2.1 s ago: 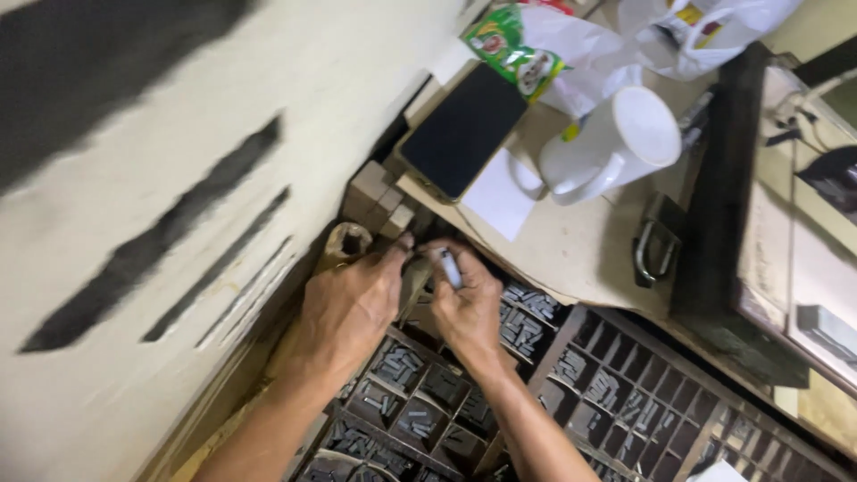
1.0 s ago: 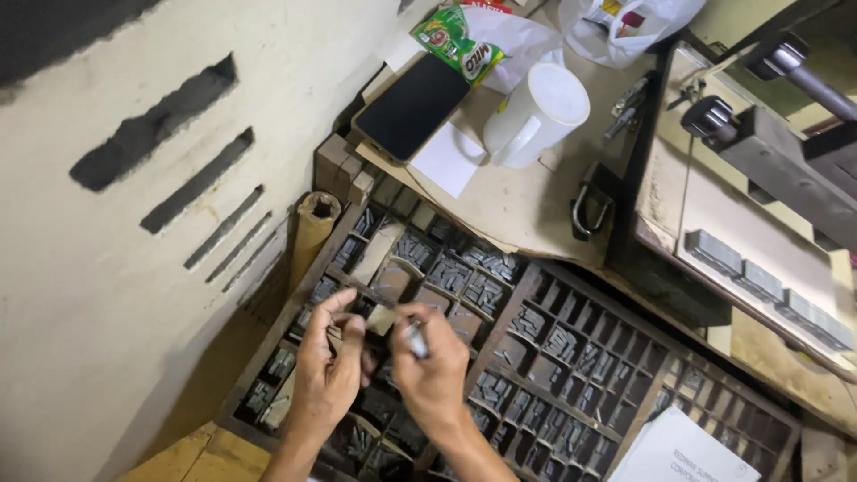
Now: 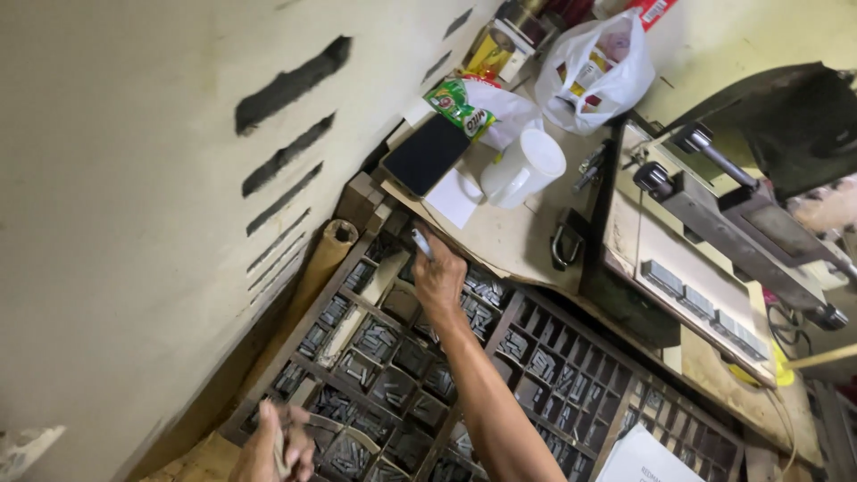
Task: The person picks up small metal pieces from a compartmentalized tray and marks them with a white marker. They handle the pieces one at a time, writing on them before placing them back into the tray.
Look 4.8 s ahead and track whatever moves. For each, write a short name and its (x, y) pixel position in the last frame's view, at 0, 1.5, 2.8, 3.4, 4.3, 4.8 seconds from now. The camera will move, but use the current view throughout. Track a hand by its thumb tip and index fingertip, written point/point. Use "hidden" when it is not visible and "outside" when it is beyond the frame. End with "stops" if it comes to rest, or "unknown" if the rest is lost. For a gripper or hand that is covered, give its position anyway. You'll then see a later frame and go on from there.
white marker-like tool: (422, 244) (423, 241) (379, 282) (376, 284) (420, 314) (443, 329)
small stack of tan rectangular pieces: (281, 449) (311, 360) (278, 357) hidden hidden hidden
left hand: (265, 402)/(306, 418) (338, 342)/(341, 339) (315, 340)/(283, 340) (360, 259)/(368, 252) (397, 240)/(387, 252) (390, 230)/(380, 250)
right hand: (428, 244)/(422, 226) (426, 246)/(422, 247) (387, 262)/(388, 250) (393, 264)/(385, 253) (416, 271)/(412, 270) (462, 322)/(449, 304)

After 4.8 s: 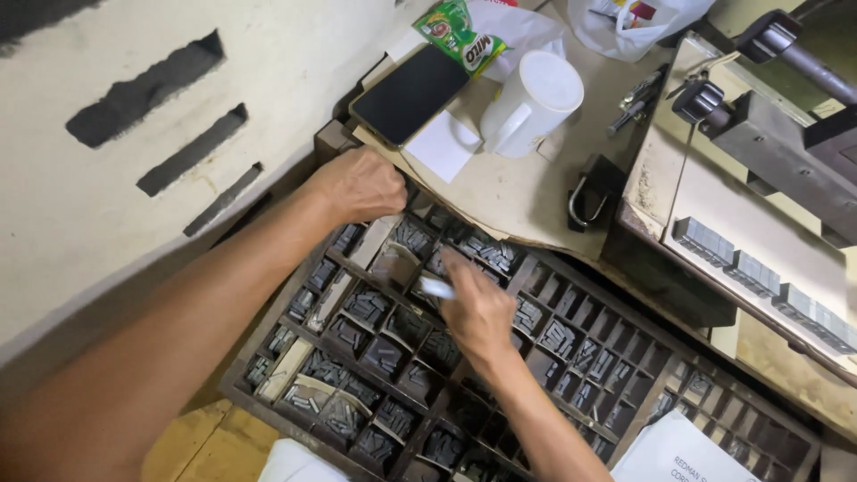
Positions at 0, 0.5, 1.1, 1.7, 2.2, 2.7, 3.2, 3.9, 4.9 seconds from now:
white marker-like tool: (437, 288) (496, 344) (531, 371) (513, 385) (480, 369) (430, 393) (423, 213) (375, 226) (452, 248)
small stack of tan rectangular pieces: hidden hidden hidden hidden (420, 365) (386, 389) (315, 421) (275, 414) hidden
left hand: (382, 177)/(370, 200) (371, 172)/(355, 195) (375, 171)/(356, 192) (382, 189)/(367, 206) (400, 383)/(424, 364) (393, 402)/(387, 321) (358, 409)/(328, 431) (313, 400)/(305, 426) (382, 223)/(391, 223)
right hand: (459, 280)/(443, 260) (482, 334)/(479, 320) (513, 361)/(513, 340) (486, 370)/(473, 368) (436, 359)/(434, 352) (407, 385)/(400, 383) (444, 231)/(425, 202) (393, 229)/(396, 218) (443, 249)/(440, 236)

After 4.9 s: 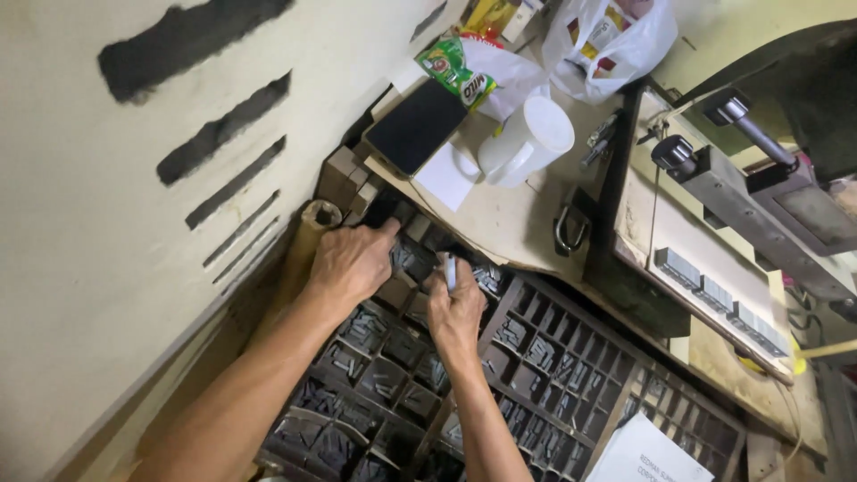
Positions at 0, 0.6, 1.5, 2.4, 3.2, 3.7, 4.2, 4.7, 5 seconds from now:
white marker-like tool: (450, 273) (461, 253) (436, 229) (422, 356) (438, 230) (444, 239) (444, 238) (439, 235) (448, 238)
left hand: (380, 249)/(386, 248) (378, 243)/(384, 243) (372, 240)/(378, 243) (390, 334)/(385, 338) (374, 302)/(375, 297) (396, 246)/(404, 248) (395, 243)/(402, 241) (395, 246)/(397, 253) (398, 243)/(403, 245)
right hand: (443, 274)/(437, 261) (435, 244)/(425, 239) (423, 233)/(423, 240) (412, 340)/(400, 331) (440, 243)/(440, 235) (445, 244)/(441, 251) (436, 248)/(433, 251) (435, 248)/(434, 250) (440, 252)/(436, 257)

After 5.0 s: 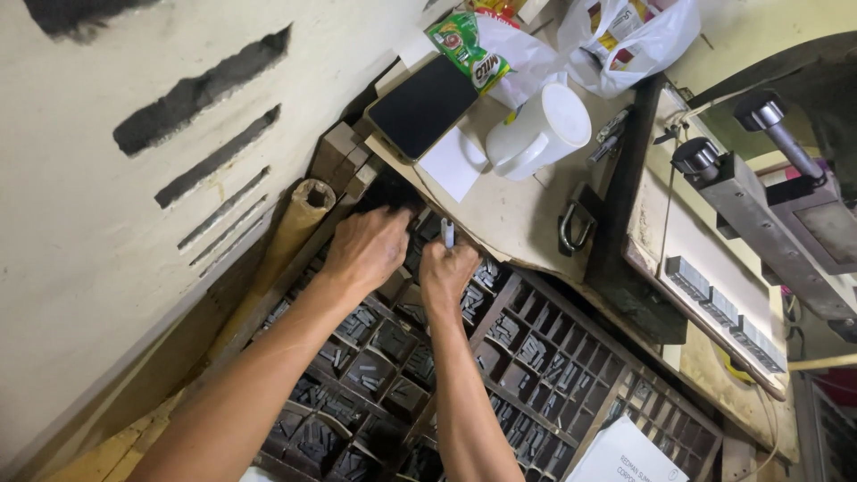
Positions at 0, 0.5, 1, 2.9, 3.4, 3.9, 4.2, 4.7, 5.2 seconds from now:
white marker-like tool: (447, 234) (456, 245) (453, 271) (733, 473) (579, 461) (517, 268) (517, 236) (454, 481) outside
small stack of tan rectangular pieces: hidden hidden hidden (275, 458) (329, 473) (336, 466) (342, 461) outside outside
left hand: (396, 237)/(401, 240) (398, 219)/(399, 232) (394, 244)/(401, 234) (289, 457)/(294, 446) (354, 475)/(349, 456) unknown
right hand: (439, 249)/(434, 253) (444, 255)/(435, 260) (460, 261)/(447, 270) (722, 438)/(723, 434) (573, 427)/(576, 416) (509, 261)/(516, 250) (526, 245)/(530, 219) outside/(413, 470) outside

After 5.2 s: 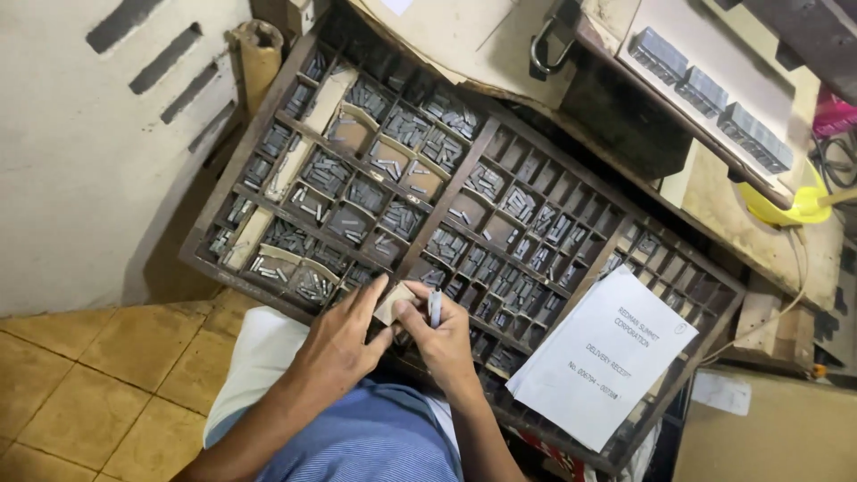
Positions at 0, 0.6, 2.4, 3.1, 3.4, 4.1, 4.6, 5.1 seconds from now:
white marker-like tool: (435, 308) (427, 318) hidden (485, 374) (460, 381) (449, 367) (439, 327) (418, 317)
small stack of tan rectangular pieces: (394, 304) (404, 302) (351, 304) (376, 319) (382, 329) (386, 333) (385, 329) (378, 316)
left hand: (394, 332)/(383, 271) (394, 325)/(394, 281) (368, 312)/(370, 283) (373, 344)/(392, 290) (387, 356)/(401, 308) (383, 361)/(405, 320) (381, 354)/(396, 301) (384, 324)/(394, 311)

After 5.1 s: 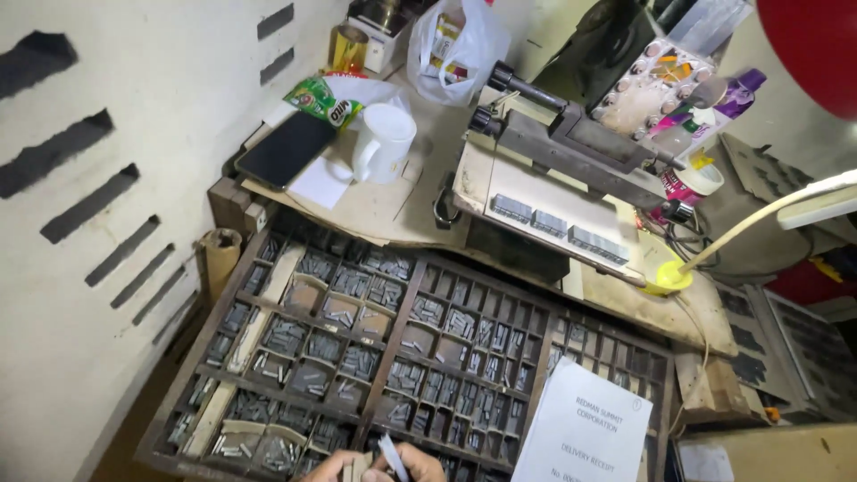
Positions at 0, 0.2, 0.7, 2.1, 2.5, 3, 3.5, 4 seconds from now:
white marker-like tool: (394, 458) (390, 446) (398, 436) (441, 206) (434, 385) outside outside (377, 447)
small stack of tan rectangular pieces: (356, 469) (357, 458) (354, 463) (316, 441) (317, 439) (331, 476) stops
left hand: (362, 475)/(371, 459) (363, 476)/(369, 443) (362, 481)/(365, 444) (330, 459)/(319, 410) (317, 458)/(326, 404) outside/(350, 454) outside/(346, 455) outside/(346, 437)
right hand: (364, 466)/(375, 467) (369, 460)/(370, 440) (377, 451)/(377, 449) (426, 204)/(425, 235) (433, 369)/(392, 386) outside/(347, 481) outside (342, 480)/(354, 448)

